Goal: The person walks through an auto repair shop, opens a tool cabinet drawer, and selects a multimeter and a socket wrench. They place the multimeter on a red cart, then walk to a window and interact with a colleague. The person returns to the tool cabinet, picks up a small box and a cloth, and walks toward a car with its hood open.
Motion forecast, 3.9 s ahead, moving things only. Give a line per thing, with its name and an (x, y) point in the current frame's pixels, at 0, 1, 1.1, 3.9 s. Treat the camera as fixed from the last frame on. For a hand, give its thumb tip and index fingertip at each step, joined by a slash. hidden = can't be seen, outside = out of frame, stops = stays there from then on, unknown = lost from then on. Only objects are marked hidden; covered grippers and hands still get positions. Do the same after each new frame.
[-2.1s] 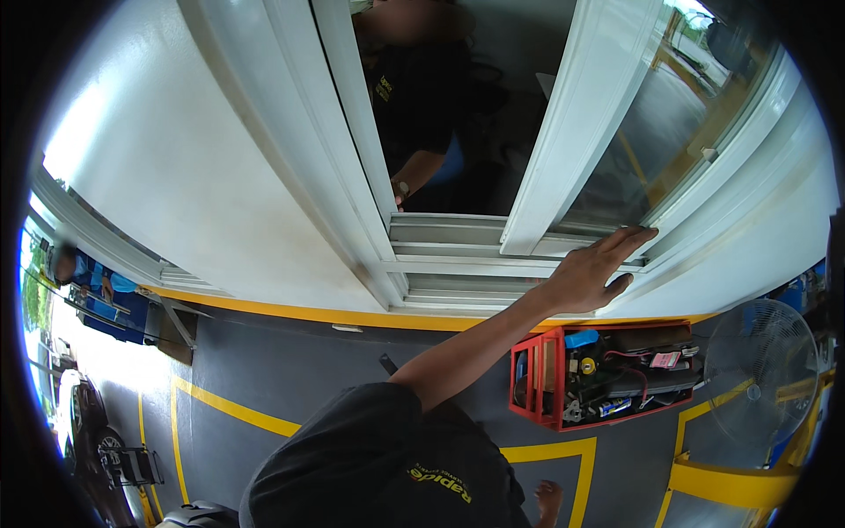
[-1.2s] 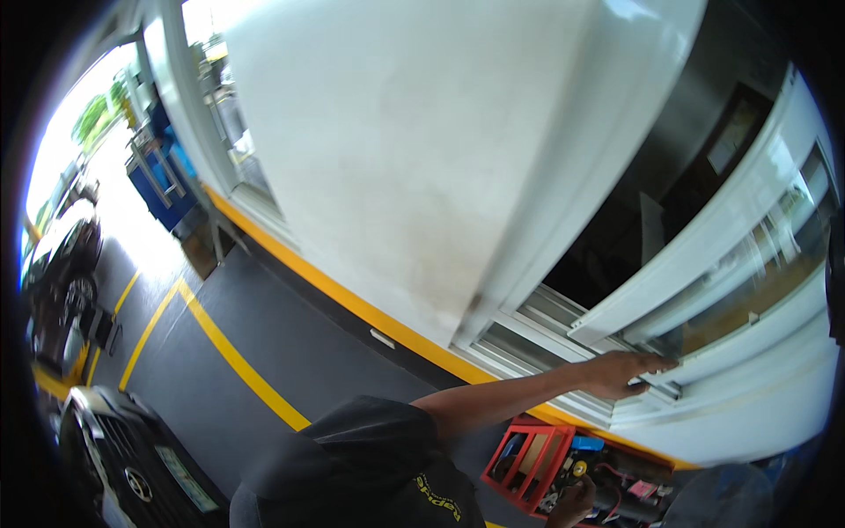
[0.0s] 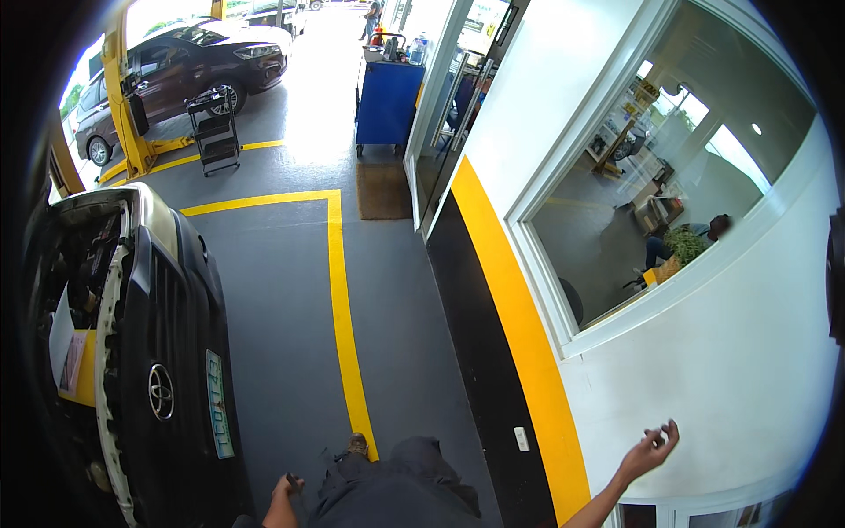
left hand: (304, 480)/(302, 483) (300, 336)/(298, 342) (300, 329)/(298, 335) (340, 40)/(344, 41)
right hand: (659, 434)/(670, 424) (389, 151)/(387, 150) (385, 152)/(382, 151) (418, 46)/(421, 45)

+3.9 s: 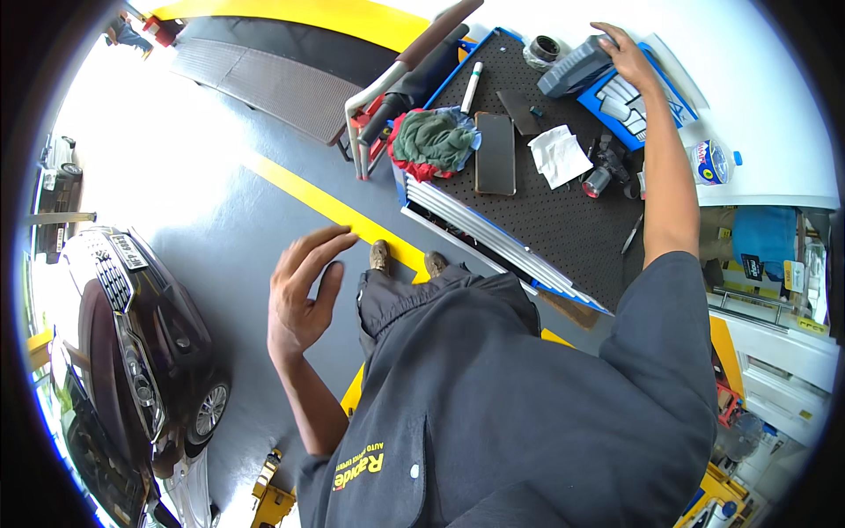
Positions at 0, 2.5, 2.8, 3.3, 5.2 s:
white paper towel: (558, 154) (553, 155) (547, 133) (532, 132) (374, 147)
dark sandpaper sheet: (518, 111) (495, 88) (528, 113) hidden hidden
left hand: (341, 273)/(346, 249) (515, 82)/(514, 78) (543, 102)/(540, 97) (528, 112)/(550, 129) (374, 154)/(384, 149)
right hand: (598, 36)/(590, 23) (538, 153)/(568, 145) (548, 135)/(565, 133) (546, 121)/(553, 110) (492, 52)/(494, 50)

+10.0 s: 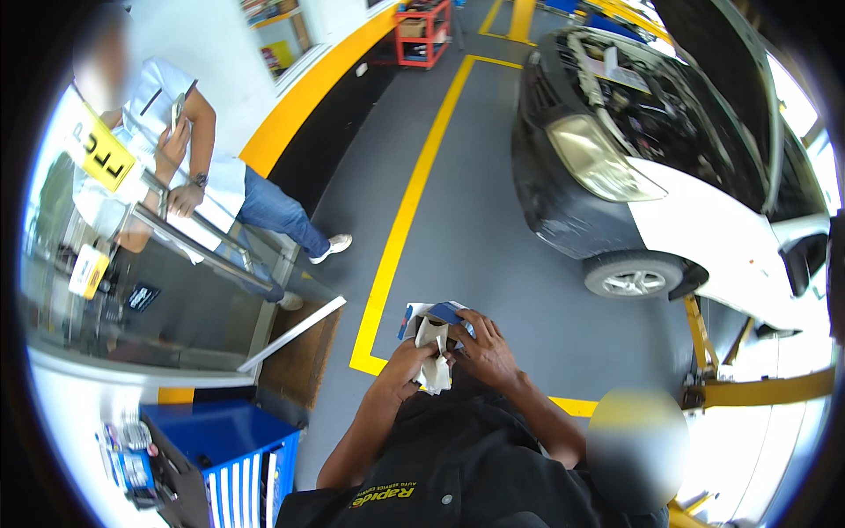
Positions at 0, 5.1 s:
small blue cardboard box: (437, 322) outside
left hand: (438, 342)/(446, 337) outside
right hand: (459, 357)/(455, 331) outside

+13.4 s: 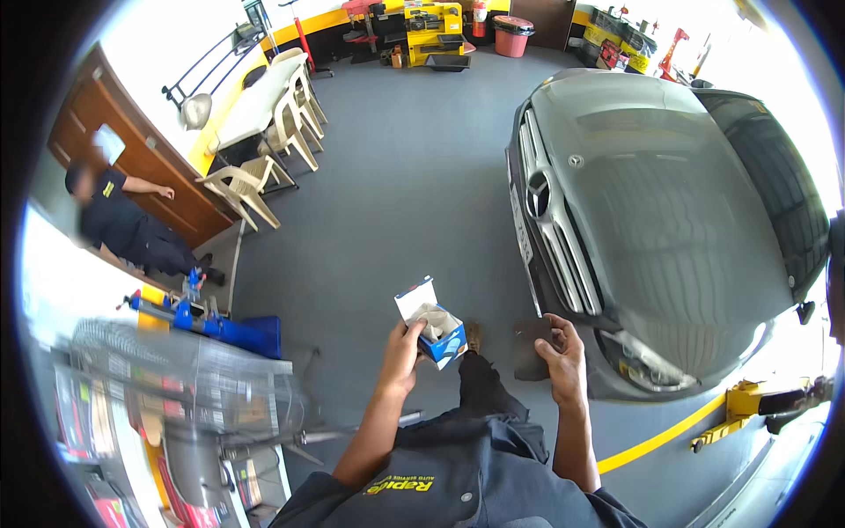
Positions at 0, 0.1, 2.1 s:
white paper towel: (438, 322) (440, 305) (455, 12)
dark sandpaper sheet: (532, 350) (533, 330) (494, 9)
small blue cardboard box: (437, 335) (440, 318) (455, 12)
left hand: (420, 334)/(427, 327) (424, 298)/(431, 295) (450, 9)/(451, 11)
right hand: (534, 358)/(541, 329) (540, 321)/(544, 300) (497, 6)/(498, 8)

